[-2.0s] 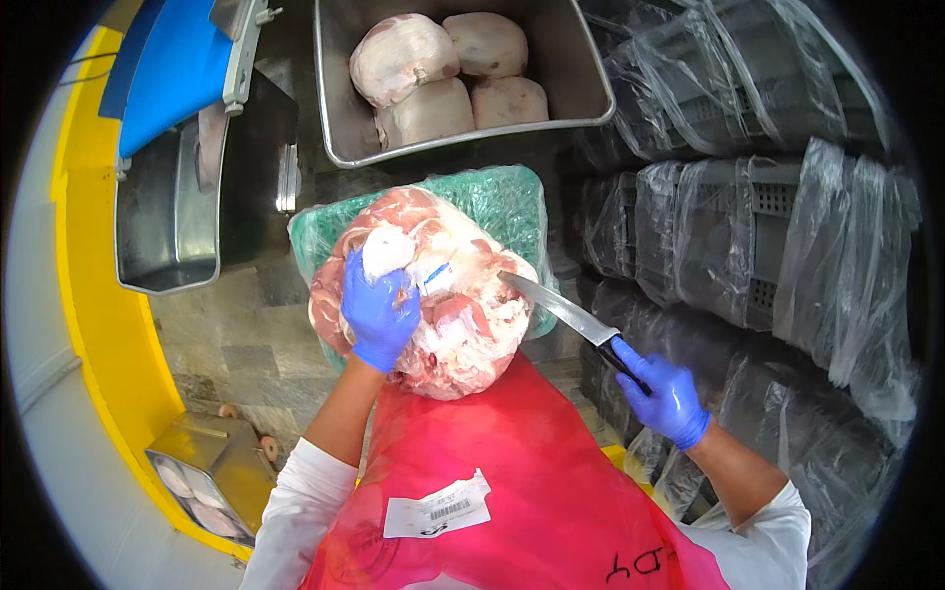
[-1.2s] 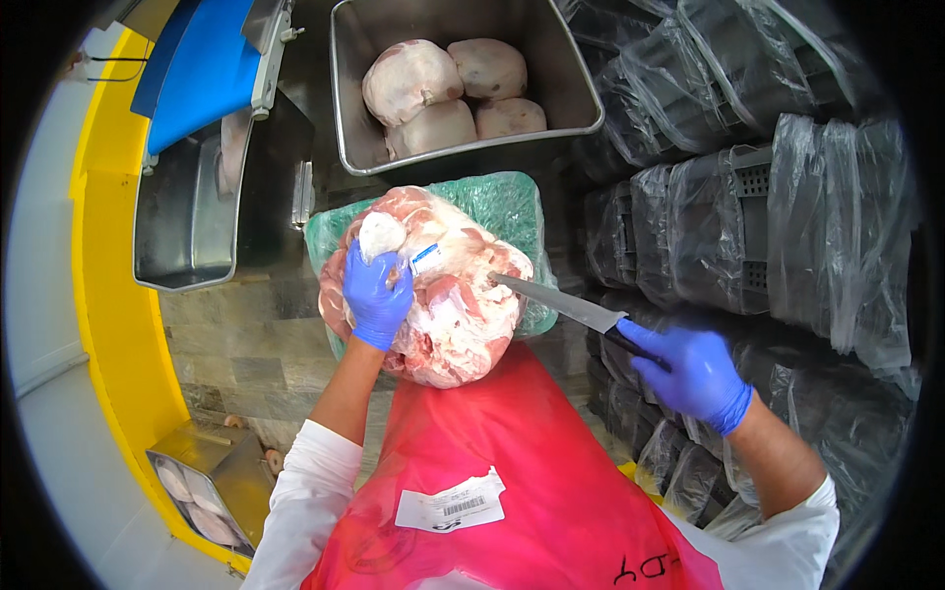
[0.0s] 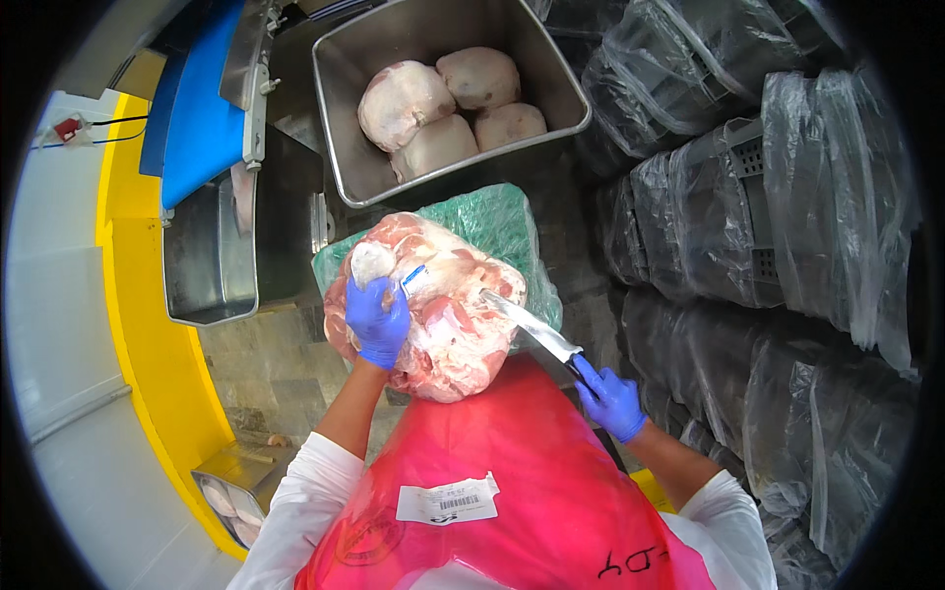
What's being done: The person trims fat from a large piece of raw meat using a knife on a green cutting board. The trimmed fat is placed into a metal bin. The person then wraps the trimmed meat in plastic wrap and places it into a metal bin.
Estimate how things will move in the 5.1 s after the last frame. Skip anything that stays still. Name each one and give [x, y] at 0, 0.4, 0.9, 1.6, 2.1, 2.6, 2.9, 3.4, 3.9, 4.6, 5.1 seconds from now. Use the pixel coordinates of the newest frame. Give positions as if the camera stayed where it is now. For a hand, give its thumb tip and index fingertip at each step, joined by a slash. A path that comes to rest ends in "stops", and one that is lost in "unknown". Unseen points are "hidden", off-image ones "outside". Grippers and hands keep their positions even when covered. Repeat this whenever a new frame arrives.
black-handled butcher knife: [554, 342] [572, 340] [563, 322] [527, 306] [549, 342] [545, 333] [566, 340] [561, 306] [531, 267] [555, 329] [575, 330]
right hand: [579, 388]/[577, 359] [613, 387]/[602, 351] [625, 368]/[599, 329] [581, 348]/[554, 310] [582, 387]/[573, 358] [577, 377]/[572, 350] [611, 385]/[596, 349] [626, 349]/[598, 309] [601, 277]/[566, 256] [590, 378]/[580, 345] [615, 378]/[605, 342]

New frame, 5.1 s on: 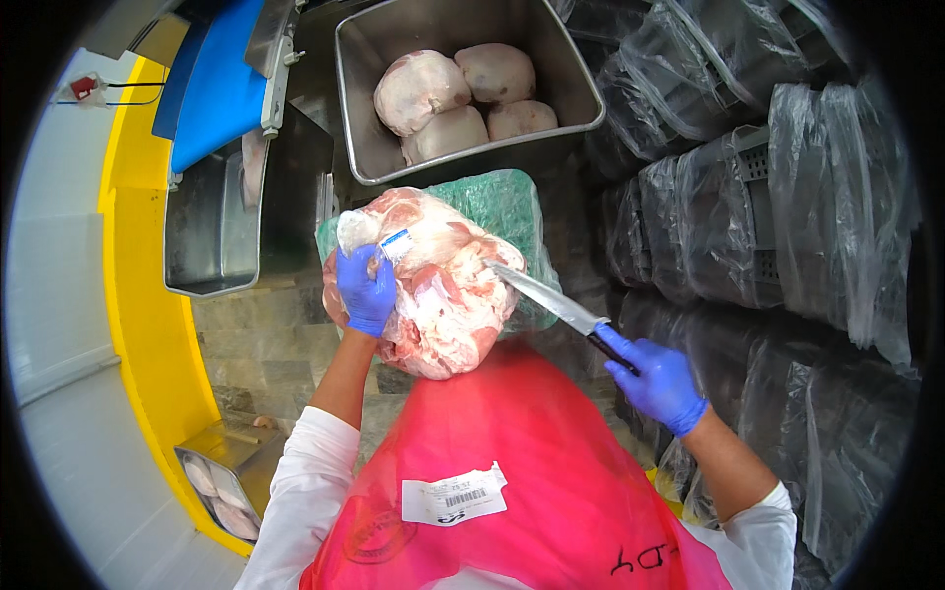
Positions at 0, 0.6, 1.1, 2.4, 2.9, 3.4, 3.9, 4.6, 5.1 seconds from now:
large raw meat leg with tag: [424, 282] [424, 279] [424, 277] [420, 278] [419, 277] [424, 280] [422, 282] [415, 283] [399, 278]
black-handled butcher knife: [573, 314] [587, 254] [572, 294] [555, 251] [560, 303] [554, 315] [578, 321] [533, 302] [519, 308]
left hand: [380, 259]/[373, 250] [396, 267]/[383, 245] [392, 276]/[379, 257] [396, 269]/[383, 251] [397, 269]/[382, 255] [381, 262]/[370, 247] [365, 261]/[350, 249] [397, 269]/[377, 255] [404, 269]/[382, 251]
right hand: [610, 367]/[603, 327] [649, 286]/[619, 252] [610, 338]/[600, 305] [617, 262]/[593, 242] [589, 356]/[583, 318] [576, 365]/[576, 335] [591, 377]/[599, 348] [584, 336]/[580, 301] [543, 362]/[553, 325]

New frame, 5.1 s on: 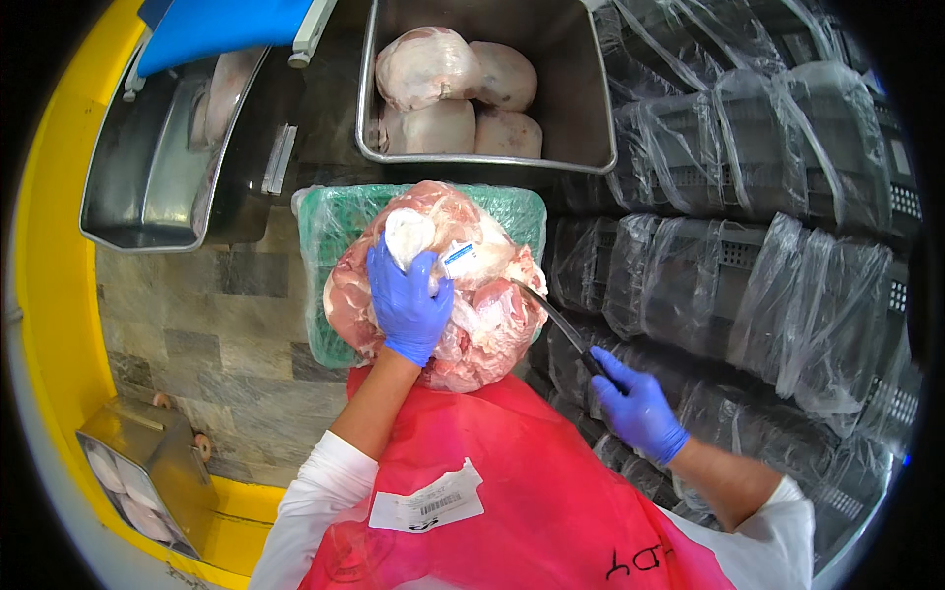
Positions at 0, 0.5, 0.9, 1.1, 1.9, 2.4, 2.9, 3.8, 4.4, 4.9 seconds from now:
black-handled butcher knife: [570, 333] [541, 347] [541, 344] [550, 345] [536, 337] [581, 348] [606, 334] [543, 338] [594, 339] [541, 350]
left hand: [441, 274]/[429, 252] [416, 272]/[403, 253] [410, 261]/[394, 240] [406, 254]/[389, 235] [400, 262]/[377, 240] [391, 254]/[371, 235] [400, 267]/[380, 246] [403, 265]/[383, 243] [396, 266]/[378, 250] [385, 270]/[375, 257]
right hand: [596, 382]/[598, 351] [548, 398]/[558, 372] [547, 385]/[556, 363] [559, 390]/[567, 365] [543, 386]/[552, 362] [600, 392]/[602, 361] [641, 372]/[630, 343] [561, 380]/[565, 354] [626, 378]/[616, 349] [567, 396]/[568, 367]

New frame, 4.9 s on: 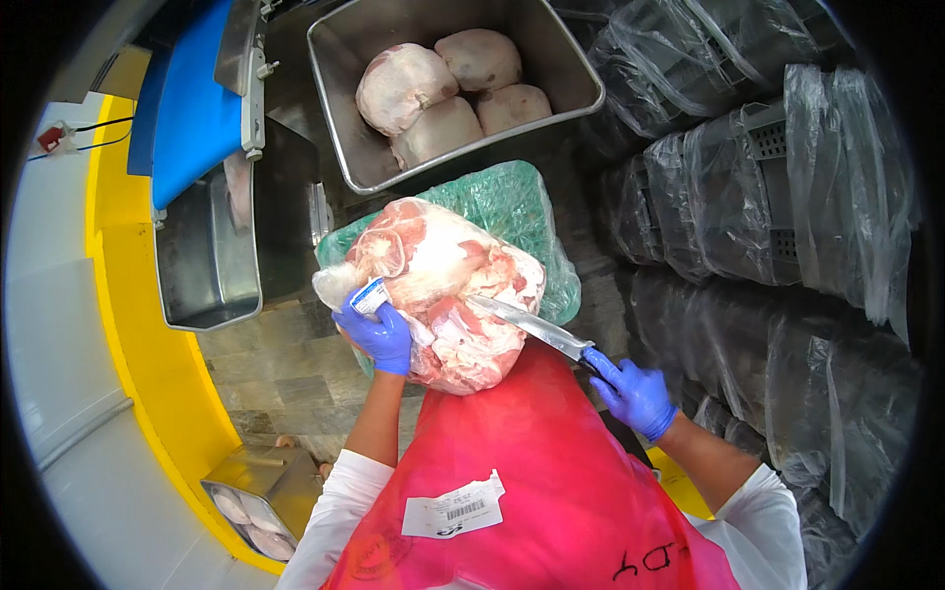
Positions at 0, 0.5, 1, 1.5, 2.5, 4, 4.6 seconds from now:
black-handled butcher knife: [557, 338] [601, 319] [598, 308] [593, 313] [586, 338] [577, 300] [600, 307]
left hand: [376, 298]/[362, 289] [379, 292]/[364, 279] [396, 292]/[373, 282] [392, 290]/[373, 282] [371, 279]/[356, 271] [372, 288]/[356, 279] [362, 283]/[349, 270]
right hand: [597, 384]/[590, 351] [654, 371]/[643, 335] [664, 358]/[645, 315] [655, 366]/[634, 326] [624, 395]/[620, 356] [611, 340]/[604, 309] [646, 352]/[633, 314]

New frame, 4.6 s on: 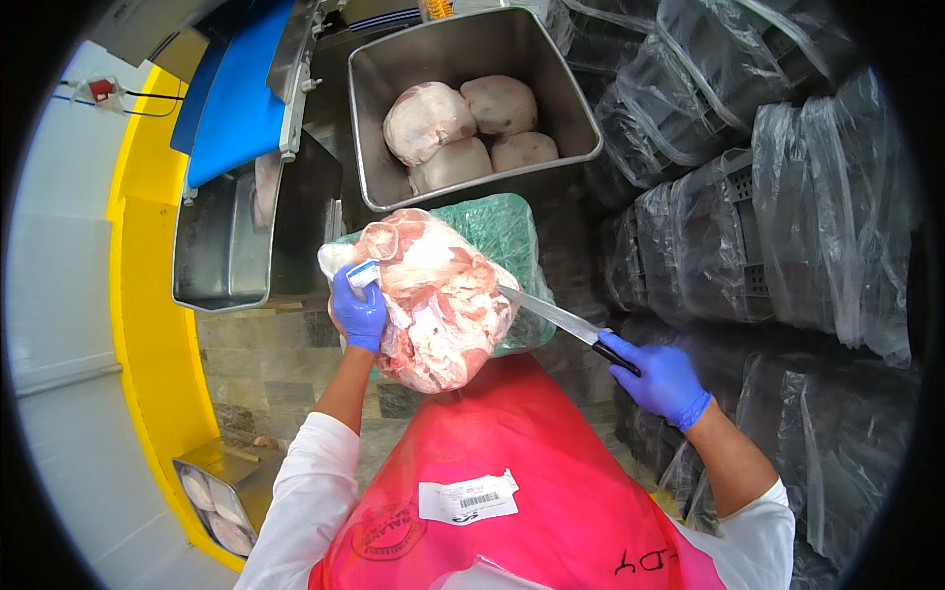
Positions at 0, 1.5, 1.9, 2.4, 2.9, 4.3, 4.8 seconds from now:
black-handled butcher knife: [573, 324] [571, 304] [507, 254] [505, 273] [531, 325] [539, 333] [547, 322]
left hand: [366, 279]/[356, 265] [384, 280]/[368, 266] [396, 276]/[378, 261] [389, 278]/[369, 263] [367, 281]/[355, 269] [369, 278]/[356, 266] [360, 283]/[352, 272]
right hand: [614, 371]/[603, 333] [620, 338]/[601, 305] [546, 237]/[538, 220] [533, 282]/[535, 264] [544, 372]/[552, 344] [563, 371]/[560, 342] [568, 373]/[572, 341]

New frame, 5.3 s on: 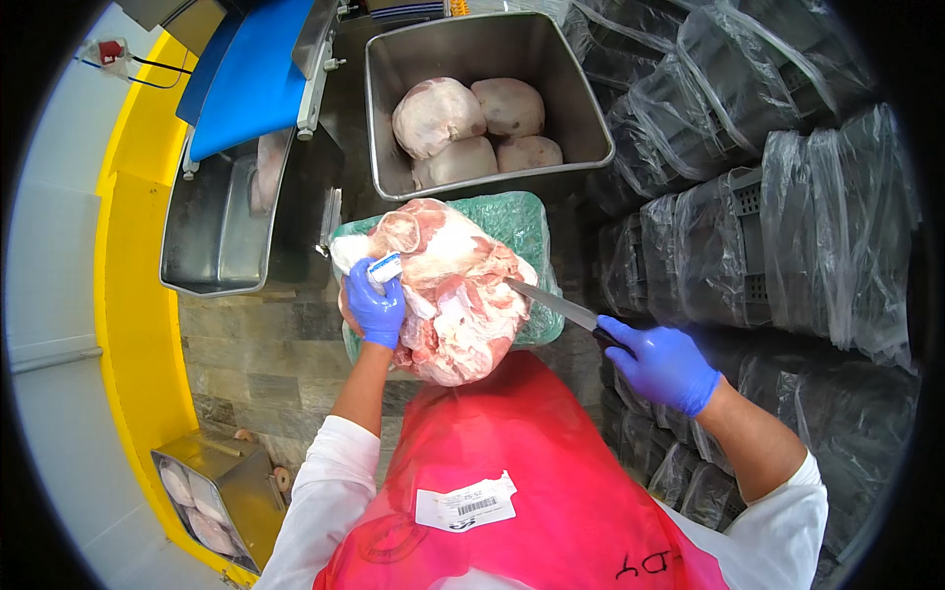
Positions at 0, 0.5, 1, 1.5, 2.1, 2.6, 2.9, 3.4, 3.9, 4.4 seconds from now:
black-handled butcher knife: [579, 314] [562, 329] [565, 311] [519, 263] [506, 239] stops
left hand: [392, 275]/[371, 260] [393, 281]/[372, 267] [381, 270]/[368, 258] [387, 273]/[369, 257] [391, 272]/[371, 256] [388, 271]/[372, 255] [386, 271]/[372, 253] [385, 268]/[372, 254] [377, 269]/[367, 256] [372, 269]/[361, 257]
right hand: [615, 355]/[605, 323] [582, 377]/[583, 345] [578, 359]/[585, 329] [532, 309]/[536, 283] [489, 280]/[490, 264] [491, 276]/[498, 261] [494, 276]/[501, 265] [482, 276]/[480, 263] [490, 271]/[495, 264] [497, 290]/[498, 281]

